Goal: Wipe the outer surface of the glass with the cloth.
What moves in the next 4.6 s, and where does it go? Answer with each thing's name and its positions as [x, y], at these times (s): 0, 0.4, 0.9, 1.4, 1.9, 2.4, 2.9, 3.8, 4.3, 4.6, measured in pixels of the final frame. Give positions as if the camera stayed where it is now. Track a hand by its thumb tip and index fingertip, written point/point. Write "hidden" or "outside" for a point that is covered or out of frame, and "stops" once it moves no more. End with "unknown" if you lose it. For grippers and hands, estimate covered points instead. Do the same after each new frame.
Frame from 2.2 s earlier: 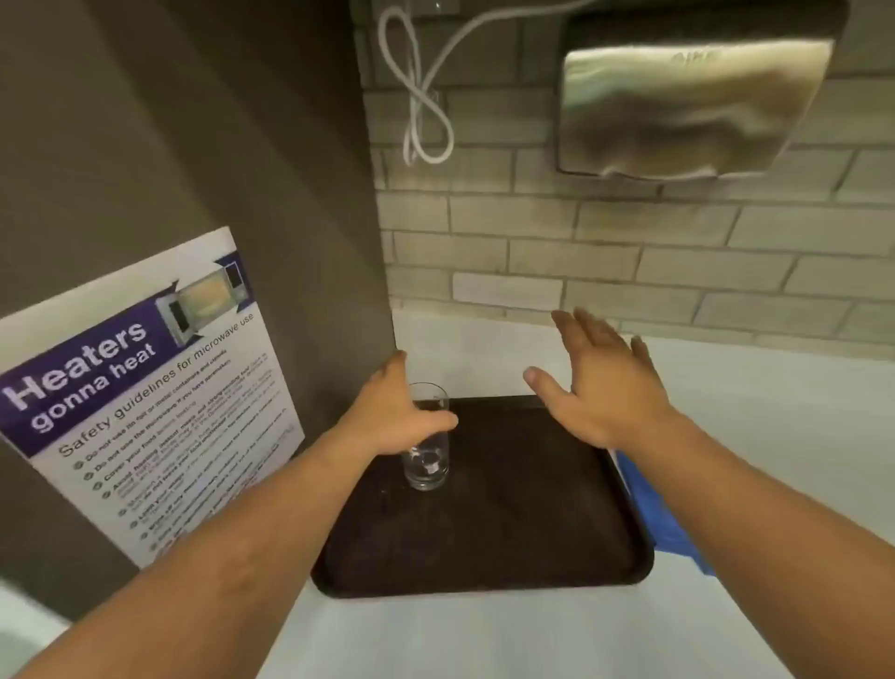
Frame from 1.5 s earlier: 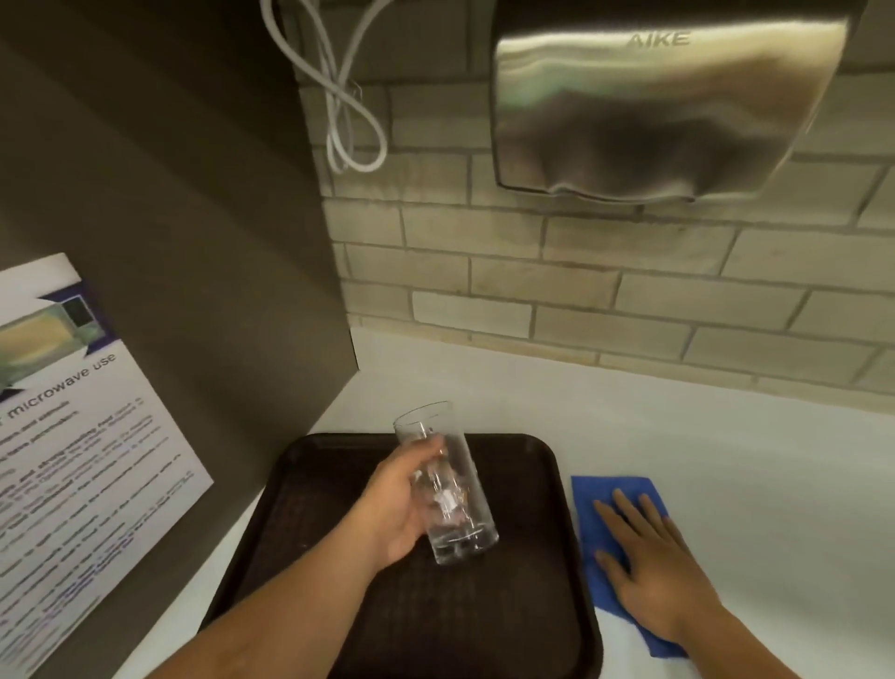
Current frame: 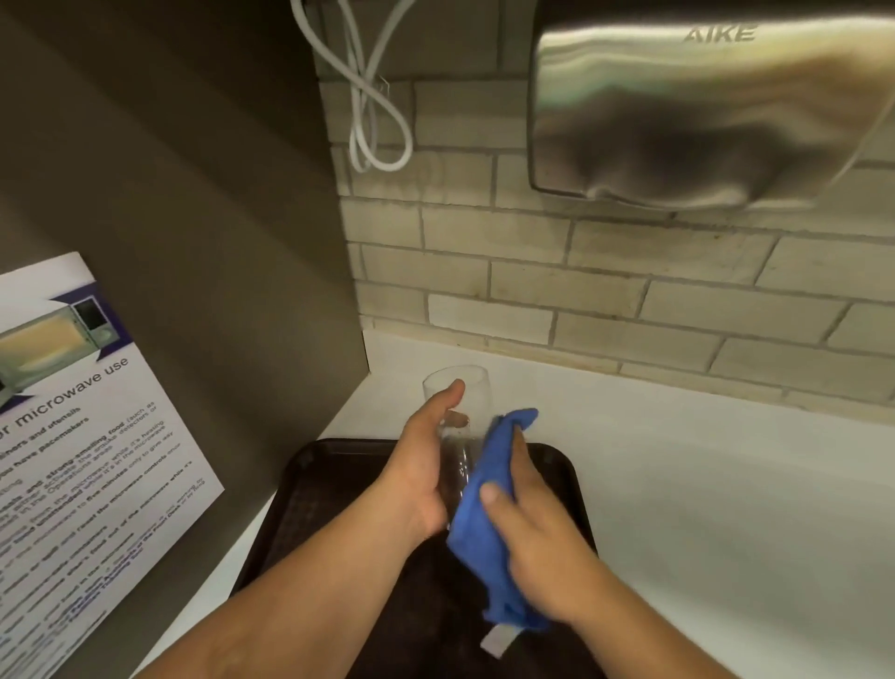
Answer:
clear drinking glass: [463, 445] [469, 447] [473, 468] [470, 456] [471, 443] [483, 458] [488, 454] [487, 445] [467, 434] [472, 431]
blue cloth: [487, 518] [492, 508] [508, 492] [499, 483] [482, 488] [505, 447] [508, 441] [508, 425] [493, 447] [505, 456]
left hand: [472, 387]/[500, 425] [490, 394]/[516, 428] [464, 389]/[511, 431] [466, 380]/[512, 420] [471, 374]/[493, 407] [485, 371]/[504, 399] [475, 369]/[519, 399] [467, 371]/[510, 405] [458, 362]/[500, 395] [458, 350]/[500, 399]
right hand: [482, 471]/[484, 426] [490, 463]/[485, 431] [507, 434]/[478, 430] [493, 441]/[477, 415] [473, 462]/[489, 402] [509, 395]/[499, 370] [521, 373]/[506, 361] [520, 360]/[491, 381] [490, 405]/[482, 382] [515, 386]/[479, 401]

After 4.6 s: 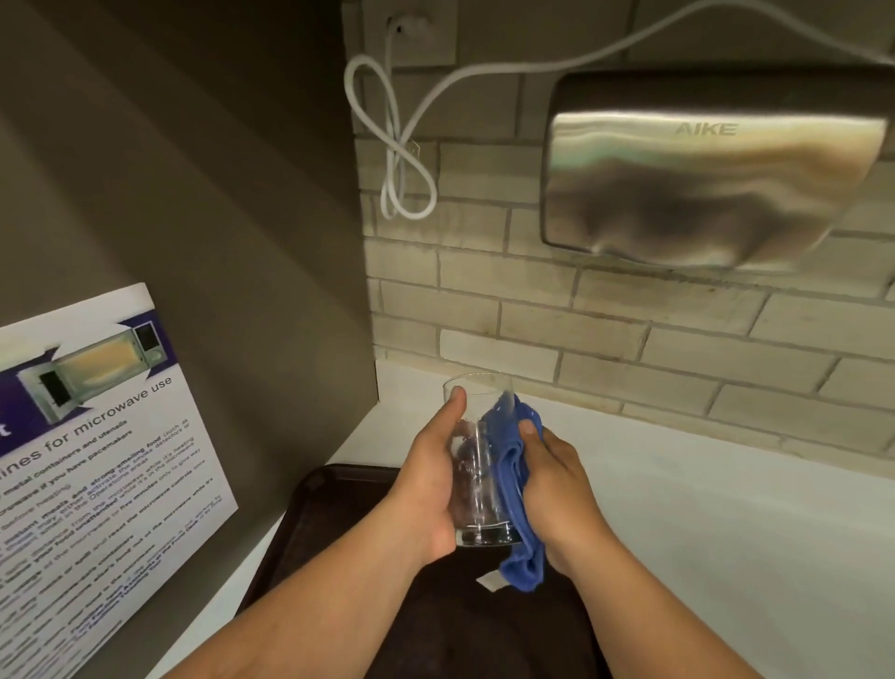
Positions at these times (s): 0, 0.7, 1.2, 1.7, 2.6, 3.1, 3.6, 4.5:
clear drinking glass: [481, 462] [473, 458] [472, 450] [472, 444] [474, 438] [487, 448] [481, 459] [482, 474]
blue cloth: [513, 486] [490, 500] [508, 493] [498, 492] [503, 474] [509, 448] [506, 421] [507, 469]
left hand: [471, 385]/[507, 433] [474, 391]/[493, 418] [453, 383]/[492, 425] [460, 379]/[493, 417] [460, 367]/[485, 405] [464, 388]/[511, 423] [479, 399]/[498, 421] [471, 394]/[512, 436]
right hand: [523, 421]/[488, 433] [473, 478]/[486, 432] [499, 445]/[485, 421] [495, 449]/[489, 427] [510, 412]/[477, 426] [526, 377]/[493, 392] [496, 407]/[515, 371] [517, 402]/[482, 432]

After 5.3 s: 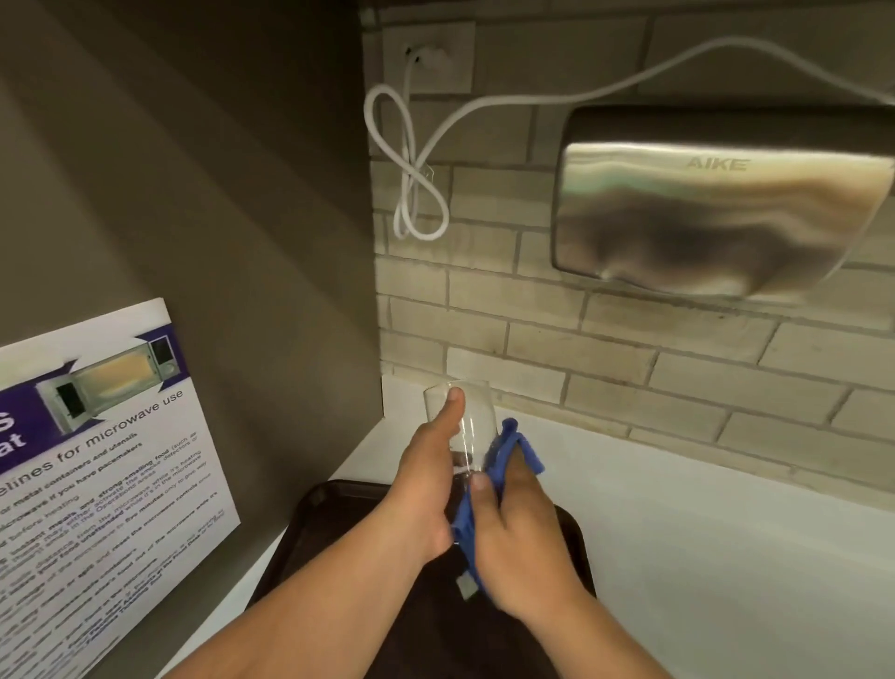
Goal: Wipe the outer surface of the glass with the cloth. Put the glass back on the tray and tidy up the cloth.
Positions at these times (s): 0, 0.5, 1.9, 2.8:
clear drinking glass: [466, 454] [468, 448] [408, 563] [408, 563]
blue cloth: [487, 490] [504, 511] [567, 524] [692, 664]
left hand: [460, 384]/[483, 424] [453, 382]/[476, 411] [557, 471]/[562, 454] outside
right hand: [480, 466]/[482, 442] [515, 421]/[475, 456] [601, 498]/[601, 458] outside

